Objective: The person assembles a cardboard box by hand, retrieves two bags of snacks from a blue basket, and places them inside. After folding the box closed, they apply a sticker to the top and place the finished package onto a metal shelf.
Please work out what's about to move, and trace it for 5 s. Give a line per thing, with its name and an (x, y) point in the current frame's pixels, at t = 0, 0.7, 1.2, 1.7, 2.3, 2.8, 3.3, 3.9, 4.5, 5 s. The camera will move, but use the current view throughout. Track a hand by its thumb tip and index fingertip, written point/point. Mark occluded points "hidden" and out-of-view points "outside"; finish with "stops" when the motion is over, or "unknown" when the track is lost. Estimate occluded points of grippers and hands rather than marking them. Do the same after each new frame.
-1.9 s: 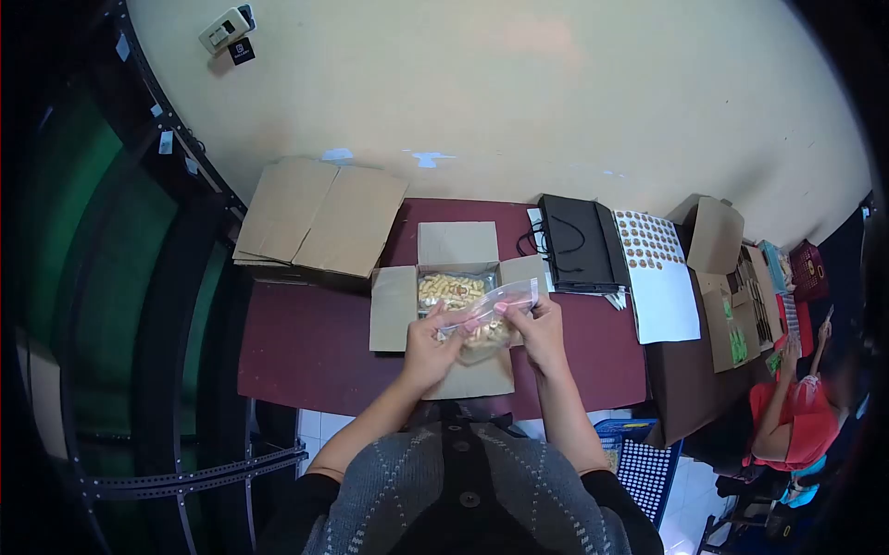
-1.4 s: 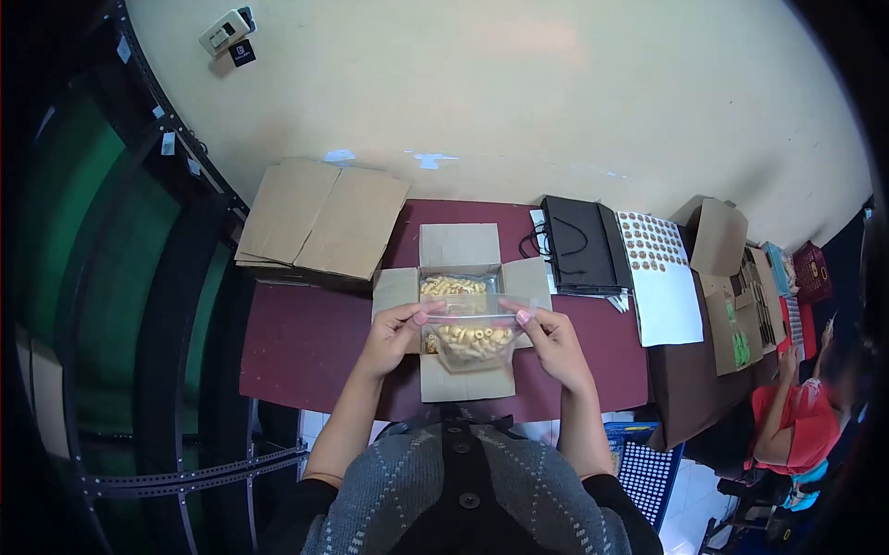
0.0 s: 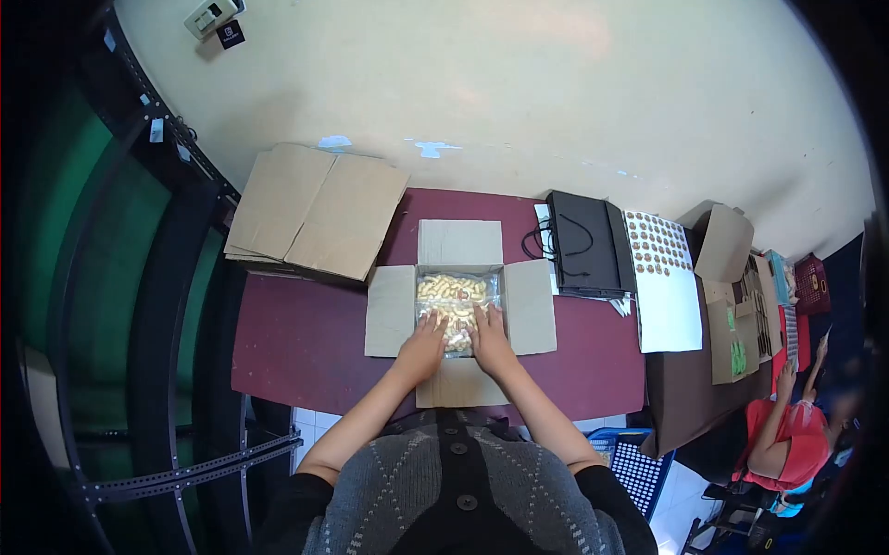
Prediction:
clear bag of cashews: hidden (597, 470) (597, 470) (597, 470) (597, 470) (595, 464) (615, 488) (633, 416) (520, 348) (526, 327)
left hand: (445, 344)/(445, 316) (458, 352)/(467, 323) (570, 438)/(589, 434) (600, 492)/(609, 490) (571, 454)/(564, 447) (581, 469)/(565, 468) (592, 492)/(588, 484) (606, 424)/(614, 393) (500, 354)/(492, 333) (498, 326)/(490, 315)
right hand: (468, 330)/(478, 306) (502, 340)/(503, 326) (568, 463)/(591, 460) (572, 551)/outside (573, 487)/(571, 492) (576, 476)/(570, 476) (608, 525)/(594, 532) (621, 430)/(620, 413) (525, 350)/(524, 335) (524, 334)/(534, 311)

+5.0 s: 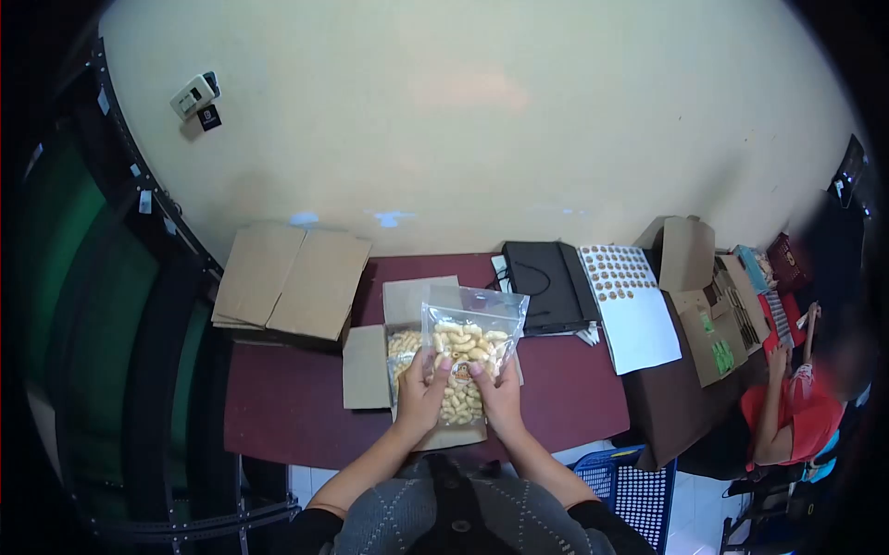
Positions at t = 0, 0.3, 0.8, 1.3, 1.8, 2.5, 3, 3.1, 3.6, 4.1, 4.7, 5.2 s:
clear bag of cashews: (469, 355) (478, 364) (482, 370) (489, 375) (493, 396) (492, 383) (515, 392) (535, 402) (601, 489) (642, 534) (581, 533) (578, 540)
left hand: (448, 360)/(443, 353) (459, 372)/(453, 363) (477, 404)/(454, 364) (478, 416)/(456, 367) (466, 395)/(470, 382) (480, 382)/(486, 367) (479, 393)/(494, 386) (487, 394)/(507, 391) (560, 469)/(570, 469) (593, 519)/(611, 506) (576, 498)/(594, 467) (580, 484)/(592, 459)
right hand: (474, 365)/(483, 345) (479, 373)/(487, 351) (477, 374)/(482, 358) (503, 353)/(500, 344) (514, 381)/(500, 382) (491, 368)/(506, 347) (543, 391)/(533, 385) (562, 403)/(552, 394) (615, 506)/(614, 497) (639, 550)/(634, 546) (574, 545)/(574, 544) (568, 546)/(589, 537)

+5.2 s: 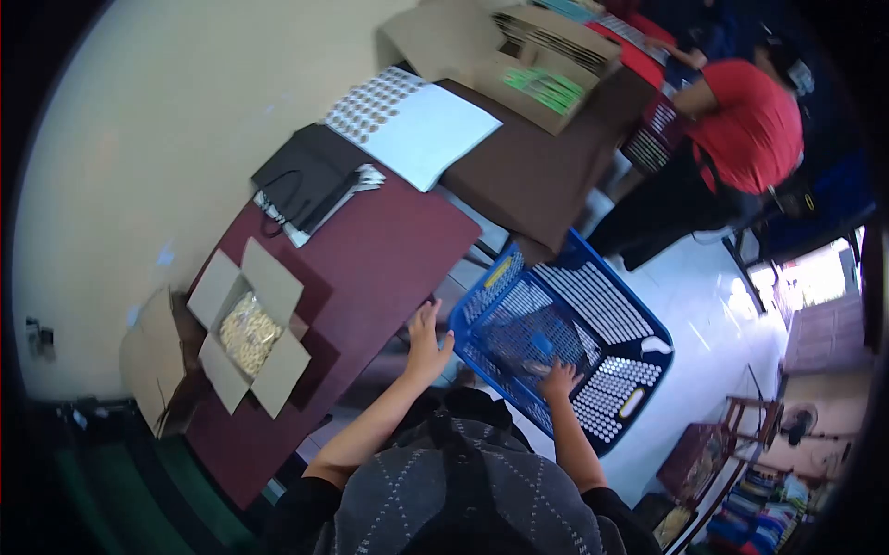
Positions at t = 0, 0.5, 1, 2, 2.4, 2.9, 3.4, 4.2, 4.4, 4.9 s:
clear bag of cashews: (258, 343) (258, 343) (258, 343) (215, 347) (184, 347) (171, 360) (141, 358) (141, 358) (141, 358) hidden
small cardboard box: (250, 330) (250, 330) (253, 329) (275, 326) (271, 324) (263, 326) (271, 321) (272, 314) (271, 318) (311, 330)
left hand: (446, 334)/(433, 301) (252, 373)/(241, 359) (229, 397)/(207, 389) (234, 400)/(218, 387) (230, 399)/(213, 383) (228, 383)/(200, 371) (252, 382)/(238, 355) (250, 364)/(207, 357) (255, 369)/(226, 343) (275, 351)/(266, 319)
right hand: (539, 382)/(555, 359) (412, 324)/(416, 298) (265, 346)/(253, 329) (256, 357)/(229, 325) (241, 348)/(211, 321) (249, 352)/(231, 335) (268, 320)/(267, 311) (283, 282)/(287, 269) (245, 326)/(240, 296) (294, 348)/(294, 305)

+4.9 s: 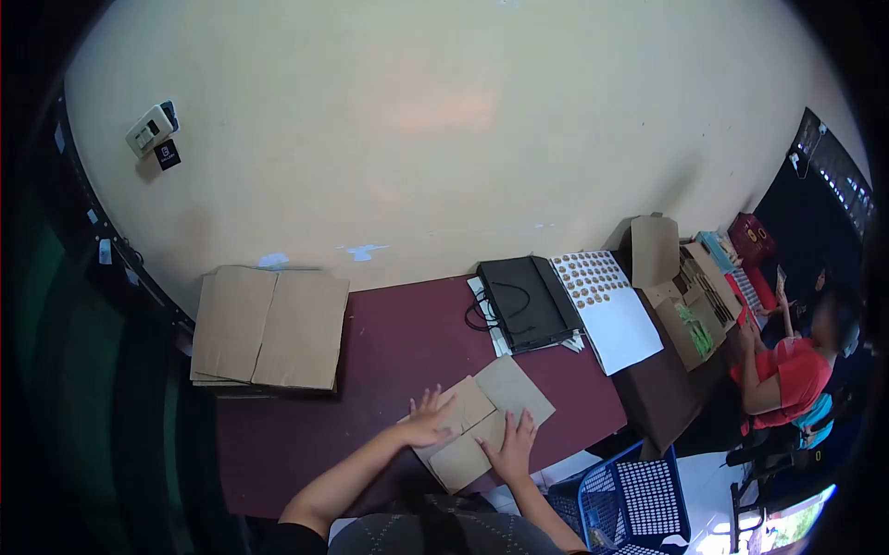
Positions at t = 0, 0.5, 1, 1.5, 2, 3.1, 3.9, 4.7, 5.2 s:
small cardboard box: (467, 427) (464, 430) (435, 435) (430, 429) (420, 430) (416, 434) (411, 430) (409, 430) (415, 434)
left hand: (451, 433)/(458, 402) (455, 414)/(452, 387) (453, 435)/(453, 393) (451, 425)/(456, 400) (436, 401)/(438, 391) (437, 415)/(439, 405) (432, 415)/(445, 394) (470, 400)/(468, 397) (380, 428)/(369, 396)
right hand: (479, 443)/(509, 411) (530, 418)/(531, 411) (482, 454)/(486, 425) (483, 424)/(491, 396) (475, 436)/(464, 412) (438, 431)/(440, 415) (441, 450)/(445, 417) (442, 450)/(459, 420) (455, 453)/(474, 416)

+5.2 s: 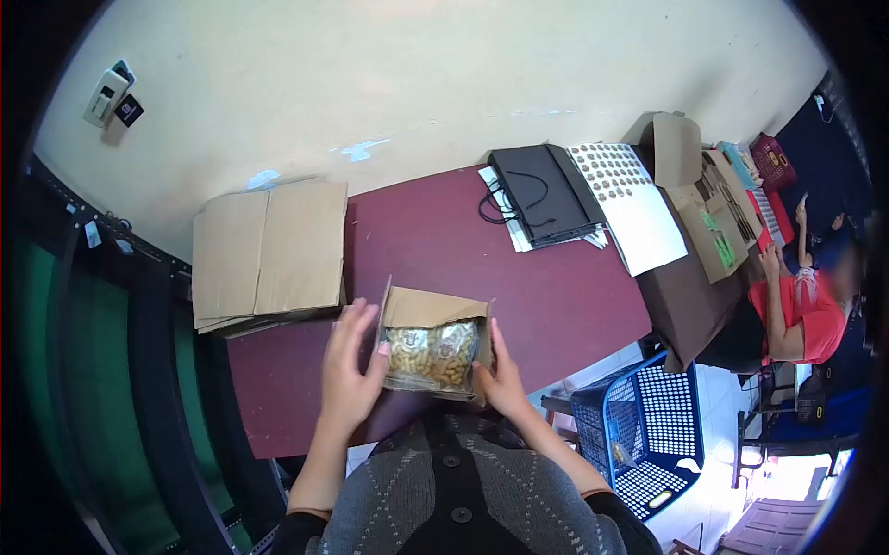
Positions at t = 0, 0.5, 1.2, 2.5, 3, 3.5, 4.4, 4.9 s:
small cardboard box: (432, 348) (438, 347) (448, 336) (446, 331) (439, 349) (437, 350) (433, 350) (432, 344)
left hand: (390, 347)/(375, 310) (403, 401)/(370, 343) (415, 380)/(411, 340) (459, 307)/(463, 290) (439, 322)/(449, 304) (443, 322)/(447, 306) (445, 322)/(451, 306) (450, 324)/(456, 308)
right hand: (477, 365)/(496, 321) (499, 337)/(481, 304) (503, 328)/(522, 292) (453, 359)/(466, 313) (447, 373)/(456, 332) (452, 361)/(456, 334) (454, 350)/(460, 319) (455, 347)/(459, 317)

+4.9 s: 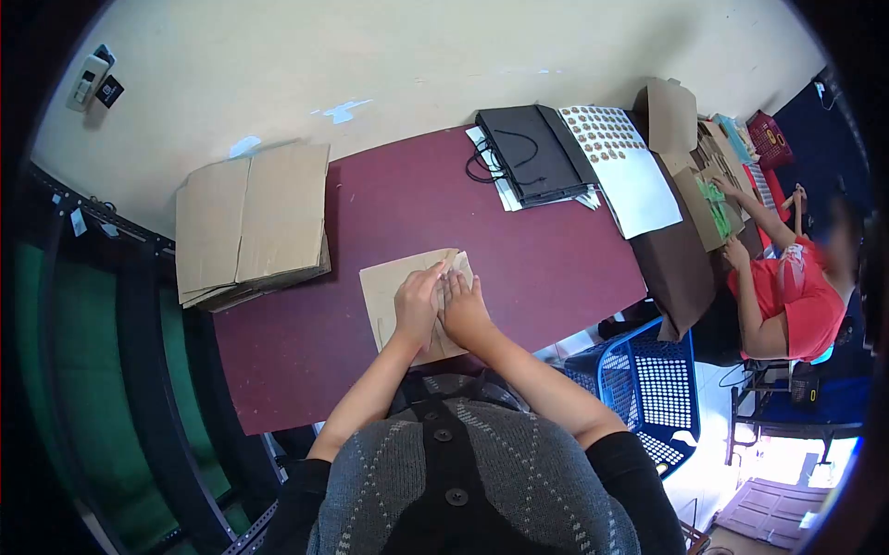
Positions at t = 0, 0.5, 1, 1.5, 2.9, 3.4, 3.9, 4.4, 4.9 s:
small cardboard box: (420, 308) (421, 308) (419, 302) (422, 303) (493, 292) (493, 292) (493, 292) hidden hidden
left hand: (436, 283)/(441, 265) (430, 287)/(432, 274) (431, 287)/(437, 275) (443, 293)/(447, 281) (472, 243)/(433, 218) (618, 186)/(623, 185) (617, 176)/(616, 169) stops
right hand: (442, 308)/(446, 277) (437, 319)/(438, 288) (439, 298)/(438, 278) (476, 282)/(477, 265) (585, 290)/(588, 288) (634, 186)/(632, 179) (621, 165)/(620, 164) stops

